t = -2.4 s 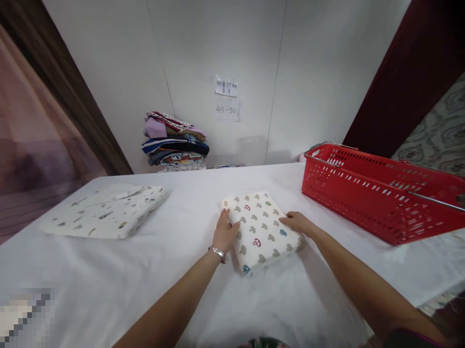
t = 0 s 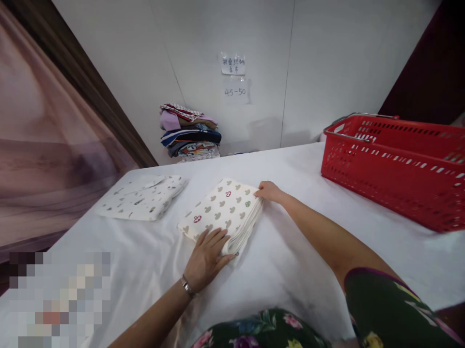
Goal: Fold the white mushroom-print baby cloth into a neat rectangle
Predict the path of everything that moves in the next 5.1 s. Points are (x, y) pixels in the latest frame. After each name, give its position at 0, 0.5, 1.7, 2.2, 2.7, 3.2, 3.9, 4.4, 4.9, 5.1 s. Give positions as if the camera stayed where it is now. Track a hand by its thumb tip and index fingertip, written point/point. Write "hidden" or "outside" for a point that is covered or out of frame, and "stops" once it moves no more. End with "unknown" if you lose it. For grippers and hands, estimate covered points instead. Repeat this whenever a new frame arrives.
left hand: (231, 256)/(231, 238) (229, 256)/(230, 238) (228, 257)/(232, 238) (225, 256)/(233, 240) (231, 258)/(233, 243) (238, 260)/(235, 252) (231, 258)/(228, 247) (228, 260)/(229, 253) (190, 234)/(192, 223) (180, 232)/(178, 219)
right hand: (256, 195)/(258, 193) (250, 195)/(253, 192) (256, 197)/(254, 186) (258, 191)/(256, 185) (253, 206)/(249, 196) (250, 219)/(243, 213) (269, 207)/(263, 200) (270, 205)/(268, 195) (268, 199)/(267, 191) (250, 202)/(247, 191)

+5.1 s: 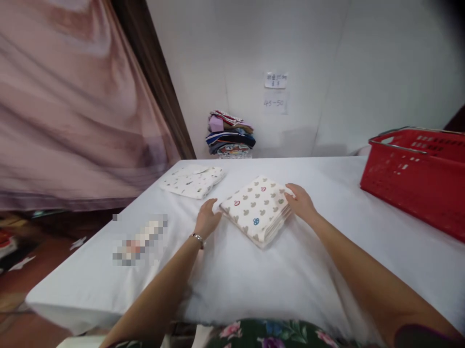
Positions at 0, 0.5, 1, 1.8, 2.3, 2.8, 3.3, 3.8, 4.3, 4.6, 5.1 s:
white mushroom-print baby cloth: (257, 208) (259, 207) (258, 208) (259, 210) (257, 210) (257, 209) (256, 209) (246, 205) stops
left hand: (220, 210)/(219, 199) (219, 207)/(222, 203) (224, 209)/(224, 204) (222, 208)/(228, 199) (220, 209)/(228, 199) (220, 209)/(228, 199) (221, 208)/(228, 198) (212, 190)/(212, 186) unknown
right hand: (284, 194)/(282, 186) (256, 217)/(259, 205) (252, 202)/(257, 191) (256, 190)/(259, 181) (244, 196)/(247, 186) (254, 196)/(256, 187) (278, 191)/(281, 184) (272, 201)/(276, 196) (280, 195)/(279, 203) (286, 202)/(285, 199) (284, 208)/(283, 198)

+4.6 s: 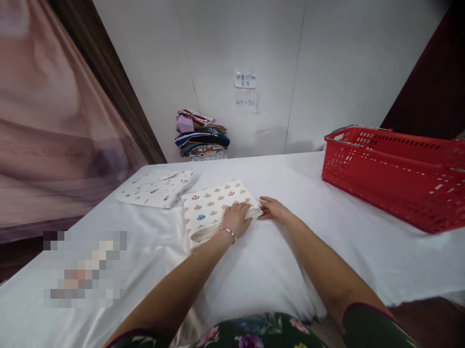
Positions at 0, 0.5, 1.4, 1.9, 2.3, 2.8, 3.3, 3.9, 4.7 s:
left hand: (251, 217)/(250, 206) (249, 214)/(248, 205) (254, 224)/(253, 211) (192, 241)/(194, 230) (197, 239)/(196, 229) (195, 238)/(195, 233) (194, 243)/(195, 237) (196, 243)/(202, 238) (210, 233)/(212, 231)
right hand: (258, 201)/(258, 197) (257, 207)/(257, 197) (257, 209)/(260, 197) (256, 209)/(260, 199) (256, 208)/(259, 200) (254, 208)/(259, 200) (254, 210)/(259, 199) (250, 226)/(240, 215) (237, 225)/(232, 222)

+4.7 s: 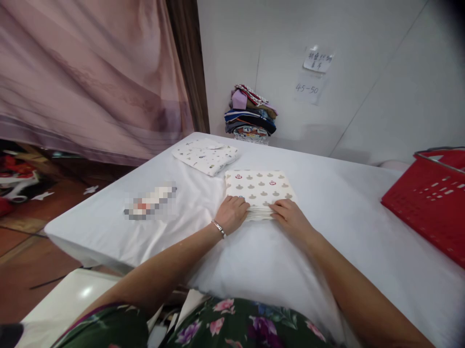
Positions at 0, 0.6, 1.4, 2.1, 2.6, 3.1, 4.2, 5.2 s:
white mushroom-print baby cloth: (259, 192) (259, 192) (257, 195) (259, 199) (261, 198) (262, 194) (259, 185) (260, 181)
left hand: (247, 211)/(248, 210) (249, 215)/(248, 211) (252, 208)/(249, 194) (246, 181)/(240, 173) (234, 171)/(230, 171) (238, 167)/(235, 162) (248, 182)/(246, 174) (257, 201)/(262, 194)
right hand: (274, 213)/(268, 208) (275, 216)/(269, 207) (269, 198)/(269, 187) (267, 183)/(269, 174) (275, 172)/(278, 168) (277, 168)/(282, 164) (285, 177)/(282, 174) (296, 200)/(291, 198)

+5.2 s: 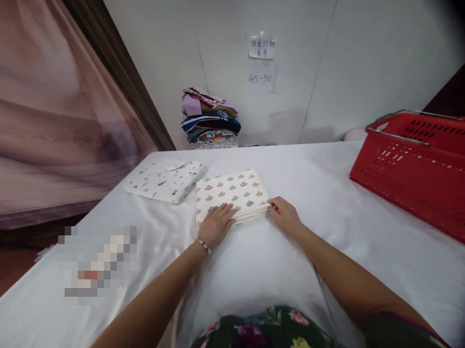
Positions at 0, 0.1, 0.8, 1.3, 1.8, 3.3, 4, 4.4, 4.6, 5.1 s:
left hand: (232, 220)/(237, 210) (232, 220)/(237, 210) (248, 212)/(249, 209) (223, 219)/(225, 215) (236, 210)/(237, 212) (231, 215)/(238, 215) (238, 215)/(238, 216) stops

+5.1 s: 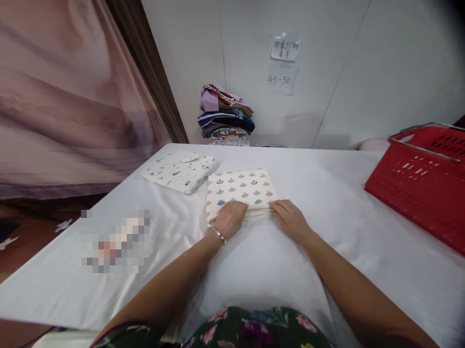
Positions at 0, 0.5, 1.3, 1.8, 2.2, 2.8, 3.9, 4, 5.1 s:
left hand: (244, 210)/(246, 211) (243, 212)/(247, 213) (248, 213)/(247, 215) (246, 211)/(247, 212) (247, 211)/(248, 211) (245, 213)/(248, 213) (238, 214)/(239, 214) (234, 215)/(236, 213) (213, 221)/(215, 216)
right hand: (278, 212)/(269, 205) (280, 211)/(271, 204) (280, 211)/(272, 207) (278, 212)/(270, 206) (279, 209)/(270, 204) (280, 210)/(271, 209) (251, 213)/(248, 210) (252, 213)/(248, 210) (251, 218)/(246, 215)

